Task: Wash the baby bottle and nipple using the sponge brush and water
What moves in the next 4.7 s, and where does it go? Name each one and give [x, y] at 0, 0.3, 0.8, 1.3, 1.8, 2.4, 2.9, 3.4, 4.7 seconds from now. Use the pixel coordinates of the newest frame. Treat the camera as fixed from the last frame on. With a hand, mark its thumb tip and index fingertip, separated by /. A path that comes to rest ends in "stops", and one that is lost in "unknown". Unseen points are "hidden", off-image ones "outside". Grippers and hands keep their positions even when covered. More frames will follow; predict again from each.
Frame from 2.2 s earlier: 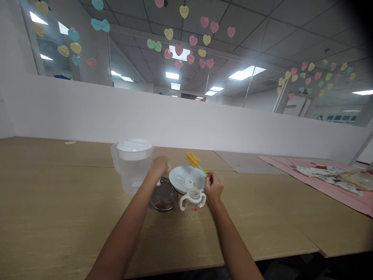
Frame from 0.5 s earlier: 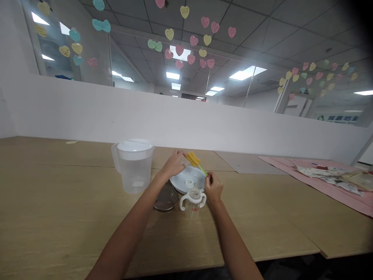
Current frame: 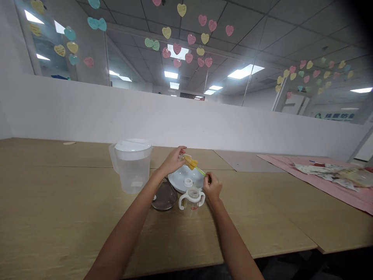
clear dome bottle cap: [186, 160] [190, 162] [189, 164] [187, 160] [175, 173] [164, 185] stops
left hand: [185, 160]/[187, 149] [187, 162]/[190, 149] [188, 165]/[191, 153] [189, 161]/[191, 150] [169, 167]/[176, 154] [167, 184]/[169, 175] [168, 186]/[176, 177] [196, 184]/[194, 185] [186, 171]/[185, 167]

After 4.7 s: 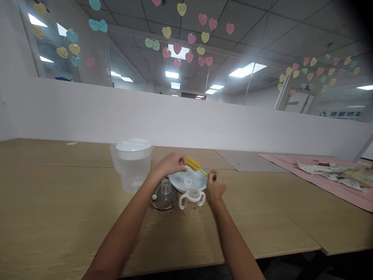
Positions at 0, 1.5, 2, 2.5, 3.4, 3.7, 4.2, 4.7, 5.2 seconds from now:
yellow sponge brush with green handle: [198, 167] [218, 157] [200, 175] [200, 179] [202, 174] [204, 170] [204, 170] [205, 172] [202, 170]
white bottle screw ring: [188, 183] [188, 183] [188, 183] [188, 184] [189, 169] [191, 166] [193, 166] [196, 168] [165, 182]
right hand: [213, 173]/[211, 173] [215, 171]/[217, 169] [216, 169]/[217, 173] [213, 171]/[212, 176] [221, 170]/[216, 175] [219, 169]/[218, 175] [216, 167]/[216, 174] [216, 167]/[215, 174] [218, 169]/[216, 173]

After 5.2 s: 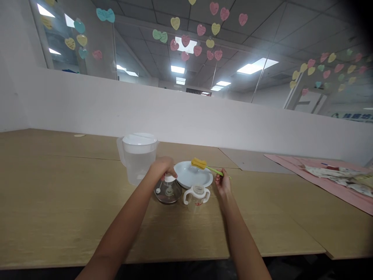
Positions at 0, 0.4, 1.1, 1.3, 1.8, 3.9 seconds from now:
yellow sponge brush with green handle: [206, 167] [205, 169] [205, 168] [205, 168] [228, 160] [213, 173]
clear baby bottle with white handles: [196, 198] [196, 198] [196, 198] [198, 201] [201, 161] [201, 163]
white bottle screw ring: [170, 177] [169, 190] stops
left hand: [176, 180]/[168, 178] [176, 194]/[171, 189] [203, 206]/[202, 190] [202, 208]/[203, 195] [206, 172]/[207, 155] [209, 171]/[205, 159]
right hand: [222, 167]/[219, 172] [222, 167]/[219, 172] [222, 169]/[220, 172] [222, 167]/[220, 172] [234, 167]/[230, 176] [218, 177]/[217, 178]

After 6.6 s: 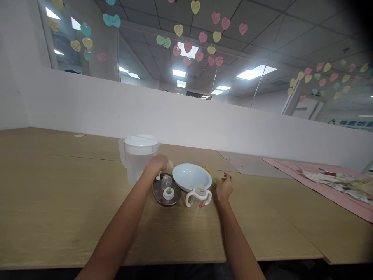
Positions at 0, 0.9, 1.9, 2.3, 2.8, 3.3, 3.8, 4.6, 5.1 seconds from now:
bottle nipple with weighted straw: [165, 167] [191, 165] [194, 170] [196, 169] [197, 169] [199, 169] [202, 171] [199, 169] [198, 169]
left hand: [166, 170]/[165, 171] [191, 167]/[190, 169] [193, 167]/[193, 171] [194, 167]/[194, 170] [195, 168]/[196, 171] [194, 168]/[194, 171] [197, 172]/[198, 175] [192, 169]/[194, 172] [192, 167]/[193, 170]
right hand: [225, 180]/[224, 173] [222, 171]/[221, 170] [230, 176]/[228, 181] [228, 173]/[225, 179] [226, 170]/[222, 177] [220, 169]/[217, 176] [216, 168]/[215, 176] [219, 169]/[217, 178] [212, 170]/[212, 178]

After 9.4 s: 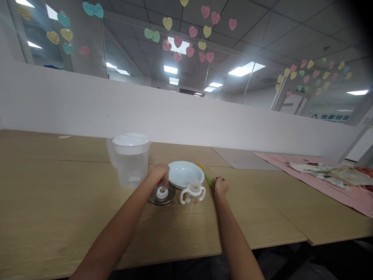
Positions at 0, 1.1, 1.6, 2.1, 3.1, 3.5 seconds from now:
white bottle screw ring: [162, 192] [197, 170] [199, 168] [198, 168] [200, 167] [201, 168]
left hand: [166, 189]/[164, 186] [196, 165]/[200, 166] [199, 167]/[203, 166] [197, 167]/[201, 167] [198, 168]/[202, 163] [198, 169]/[203, 163]
right hand: [219, 178]/[214, 179] [202, 172]/[200, 166] [203, 171]/[202, 171] [201, 172]/[200, 172] [203, 170]/[202, 171] [205, 170]/[203, 172]

